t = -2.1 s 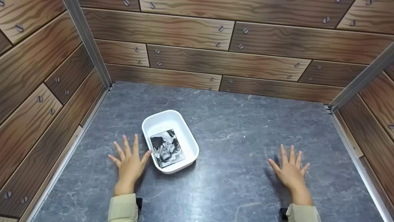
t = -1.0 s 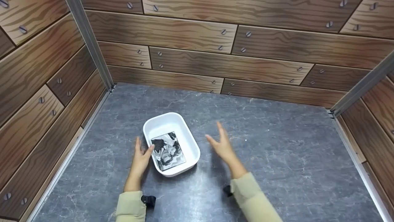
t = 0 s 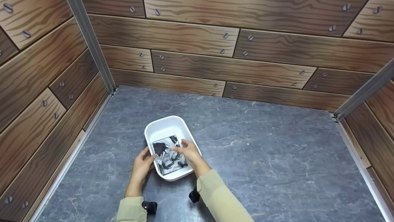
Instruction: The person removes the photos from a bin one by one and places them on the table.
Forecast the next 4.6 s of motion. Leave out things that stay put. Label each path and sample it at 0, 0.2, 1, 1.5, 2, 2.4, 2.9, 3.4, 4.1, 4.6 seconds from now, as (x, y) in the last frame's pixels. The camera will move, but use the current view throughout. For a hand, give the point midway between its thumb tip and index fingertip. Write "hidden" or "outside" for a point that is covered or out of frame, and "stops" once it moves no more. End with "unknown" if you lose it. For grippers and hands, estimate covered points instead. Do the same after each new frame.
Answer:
black-and-white photo with a dark patch: (170, 155) (170, 155) (169, 156) (169, 155) (169, 154) (169, 144) (203, 119) (214, 130) stops
right hand: (183, 146) (182, 148) (182, 149) (183, 148) (182, 148) (185, 136) (219, 120) (228, 128) (225, 129) (229, 127)

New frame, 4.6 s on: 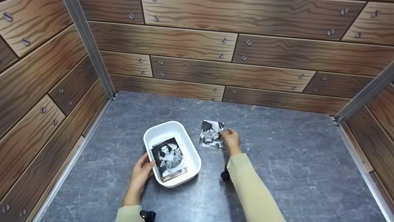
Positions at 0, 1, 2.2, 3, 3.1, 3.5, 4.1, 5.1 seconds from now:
black-and-white portrait photo of a woman: (169, 157) (169, 157) (167, 157) (170, 140) (177, 130) (224, 119) (239, 134) (239, 137)
right hand: (229, 131) (186, 140) (182, 154) (188, 140) (194, 134) (237, 124) (251, 137) (255, 140)

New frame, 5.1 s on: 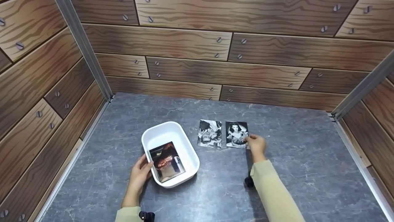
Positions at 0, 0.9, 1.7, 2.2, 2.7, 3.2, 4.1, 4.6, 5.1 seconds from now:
dark photo with red-orange figure: (167, 162) (167, 162) (166, 161) (166, 161) (166, 161) (167, 161) (165, 158) (172, 141) (241, 124)
right hand: (253, 138) (197, 135) (179, 155) (179, 156) (181, 154) (181, 154) (180, 152) (189, 137) (253, 126)

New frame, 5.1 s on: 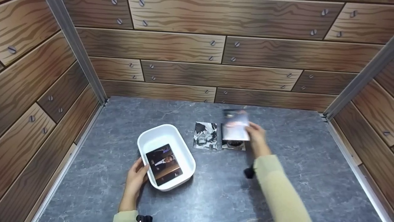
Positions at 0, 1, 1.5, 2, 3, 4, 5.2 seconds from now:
dark photo with red-orange figure: (236, 125) (260, 140) stops
dark photo of a man in a suit: (164, 165) (164, 165) (164, 165) (164, 165) (163, 164) (162, 163) (189, 130)
right hand: (248, 127) (274, 142) (274, 141) (239, 124) (174, 159) (177, 158) (207, 132)

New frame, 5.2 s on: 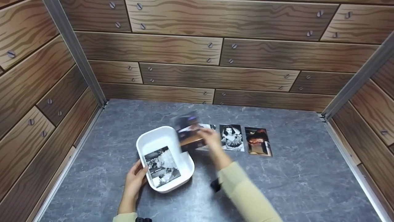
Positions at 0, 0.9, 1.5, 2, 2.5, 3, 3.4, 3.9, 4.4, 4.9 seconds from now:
dark photo of a man in a suit: (188, 132) (286, 142) (285, 146) stops
black-and-white photo of a busy scene: (162, 166) (162, 166) (162, 166) (162, 166) (162, 166) (162, 166) (162, 167) (162, 167) (163, 162) (198, 142)
right hand: (206, 134) (298, 147) (300, 149) unknown

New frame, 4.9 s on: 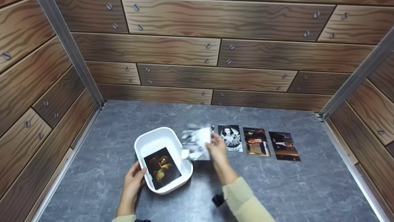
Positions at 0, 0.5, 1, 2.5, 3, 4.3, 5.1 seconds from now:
black-and-white photo of a busy scene: (196, 143) (218, 161) (218, 169) stops
dark photo with golden figure: (163, 168) (163, 168) (163, 168) (161, 168) (160, 169) (159, 167) (210, 144)
right hand: (213, 142) (234, 160) (234, 167) (170, 163) (173, 162) (174, 159) (227, 148)

